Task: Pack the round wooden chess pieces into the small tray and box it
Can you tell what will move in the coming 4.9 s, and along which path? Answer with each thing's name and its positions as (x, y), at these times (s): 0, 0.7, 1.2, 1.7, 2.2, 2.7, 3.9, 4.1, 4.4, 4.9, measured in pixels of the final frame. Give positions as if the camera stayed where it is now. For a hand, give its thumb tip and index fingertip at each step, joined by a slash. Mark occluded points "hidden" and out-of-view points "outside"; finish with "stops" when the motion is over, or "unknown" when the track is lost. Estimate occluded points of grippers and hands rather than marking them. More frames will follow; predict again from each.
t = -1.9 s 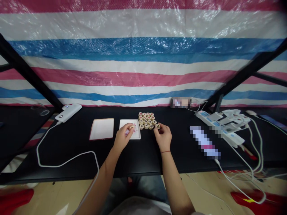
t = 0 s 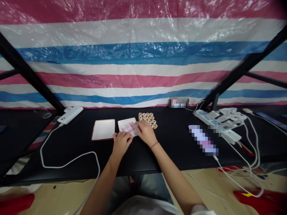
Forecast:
small white square tray: (129, 128) (129, 128) (130, 128) (129, 126) (129, 121) stops
folded white and pink chessboard sheet: (130, 127) (141, 126) (148, 139) (148, 137) (151, 137) stops
left hand: (131, 137)/(131, 137) (127, 136)/(126, 132) (125, 139)/(122, 133) (122, 135)/(121, 135) (122, 131)/(122, 128) (123, 136)/(124, 140) stops
right hand: (139, 127)/(135, 125) (143, 123)/(141, 122) (149, 139)/(147, 136) (148, 137)/(147, 135) (128, 138)/(130, 139) (128, 138)/(130, 139) (128, 136)/(131, 140) stops

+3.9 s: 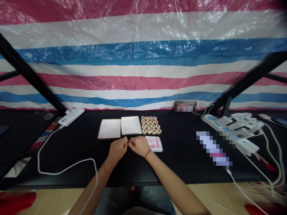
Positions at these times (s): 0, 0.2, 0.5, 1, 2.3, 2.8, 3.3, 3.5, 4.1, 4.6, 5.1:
small white square tray: (131, 125) (131, 125) (131, 125) (131, 125) (131, 125) (131, 125) (131, 125) (131, 129) (131, 139) (131, 139) (133, 141)
folded white and pink chessboard sheet: (154, 143) (154, 143) (154, 143) (154, 143) (154, 143) (154, 143) (154, 144) (153, 149) (131, 141) (128, 142) (134, 147)
left hand: (124, 142)/(125, 147) (124, 142)/(124, 147) (124, 142)/(125, 147) (124, 142)/(124, 147) (124, 142)/(124, 147) (124, 143)/(124, 148) (128, 138)/(131, 134) (127, 141)/(130, 138) (127, 152)/(127, 148) (126, 152)/(126, 151) (129, 154)/(127, 150)
right hand: (129, 141)/(132, 146) (130, 141)/(132, 146) (130, 141)/(132, 146) (130, 141)/(132, 146) (130, 141)/(133, 146) (130, 141)/(133, 146) (151, 151)/(149, 143) (152, 153)/(150, 150) (135, 141)/(132, 138) (130, 143)/(128, 143) (140, 118)/(142, 116)

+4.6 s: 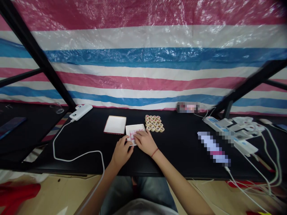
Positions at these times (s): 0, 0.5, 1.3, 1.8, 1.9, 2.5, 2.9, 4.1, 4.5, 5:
small white square tray: (136, 134) (138, 137) (137, 137) (137, 138) (137, 138) (138, 140) stops
round wooden chess piece: (147, 116) hidden hidden hidden hidden (136, 133) (132, 132) (130, 133) stops
left hand: (131, 146)/(131, 145) (134, 148)/(132, 144) (135, 148)/(136, 143) (124, 130)/(125, 126) (124, 129)/(125, 124) (129, 134)/(134, 128) (130, 134)/(133, 128) (133, 133)/(135, 129) (131, 134)/(134, 133) (131, 134)/(134, 133)
right hand: (135, 138)/(133, 138) (145, 117)/(146, 115) (134, 133)/(132, 128) (134, 134)/(130, 132) (134, 134)/(130, 132) (135, 136)/(132, 135) (134, 134)/(132, 130) (141, 127)/(137, 125) (150, 116)/(150, 115) (149, 119)/(149, 116)

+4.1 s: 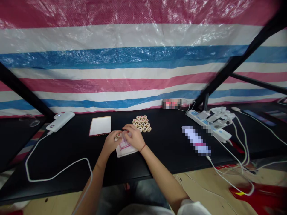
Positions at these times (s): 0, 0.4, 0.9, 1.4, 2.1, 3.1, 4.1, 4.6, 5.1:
round wooden chess piece: hidden hidden hidden (126, 127) (123, 137) (121, 136) (121, 136) hidden hidden
round wooden chess piece: hidden hidden hidden hidden hidden hidden (138, 114) (124, 130) (129, 129)
left hand: (120, 137)/(122, 132) (118, 139)/(121, 136) (118, 139)/(121, 137) (118, 140)/(120, 137) (121, 140)/(121, 134) (124, 139)/(123, 131) (122, 138)/(124, 133) (124, 134)/(125, 128) (125, 137)/(124, 138)
right hand: (126, 131)/(122, 129) (136, 117)/(136, 115) (136, 120)/(135, 117) (126, 128)/(125, 125) (124, 139)/(120, 137) (129, 129)/(127, 128) (136, 114)/(136, 112) (123, 132)/(124, 128) (127, 129)/(129, 127)

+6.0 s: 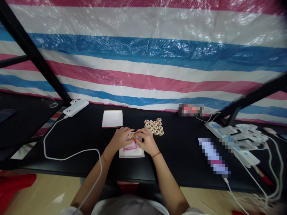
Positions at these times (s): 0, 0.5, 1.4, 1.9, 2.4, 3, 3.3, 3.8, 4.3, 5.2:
round wooden chess piece: (159, 120) (159, 117) (142, 131) (146, 130) (145, 131) (144, 132) (143, 132) (139, 137) (139, 134) (139, 132)
left hand: (132, 139)/(134, 131) (133, 138)/(137, 135) (138, 135)/(141, 132) (136, 139)/(137, 139) (136, 139)/(137, 138) (136, 138)/(136, 138) (135, 139)/(136, 133) (131, 138)/(133, 133) (127, 138)/(131, 130) (124, 134)/(129, 130)
right hand: (134, 137)/(133, 137) (156, 117)/(157, 117) (138, 134)/(139, 130) (143, 132)/(144, 128) (142, 133)/(142, 130) (142, 135)/(140, 131) (142, 135)/(141, 131) (138, 139)/(135, 136) (139, 137)/(136, 135) (145, 122)/(144, 121)

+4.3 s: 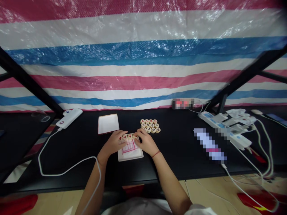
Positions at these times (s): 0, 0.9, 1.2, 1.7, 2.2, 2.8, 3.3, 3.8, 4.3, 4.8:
small white square tray: (130, 148) (131, 144) (131, 144) (130, 145) (131, 145) (130, 145) (130, 145) (130, 144) (131, 144) (132, 139)
round wooden chess piece: (143, 122) (139, 121) (137, 121) (125, 138) (121, 142) (122, 142) (123, 142) (121, 141) (121, 140) (123, 135)
left hand: (126, 141)/(128, 132) (122, 137)/(126, 132) (123, 138)/(125, 132) (121, 142)/(122, 137) (122, 144)/(123, 144) (117, 140)/(118, 137) (118, 143)/(119, 138) (119, 143)/(119, 140) (120, 144)/(119, 141) (122, 137)/(121, 135)
right hand: (137, 139)/(134, 137) (142, 122)/(140, 122) (137, 122)/(136, 119) (123, 141)/(123, 135) (129, 136)/(129, 132) (123, 144)/(120, 143) (125, 146)/(123, 142) (125, 143)/(123, 142) (145, 121)/(145, 119) (146, 122)/(145, 120)

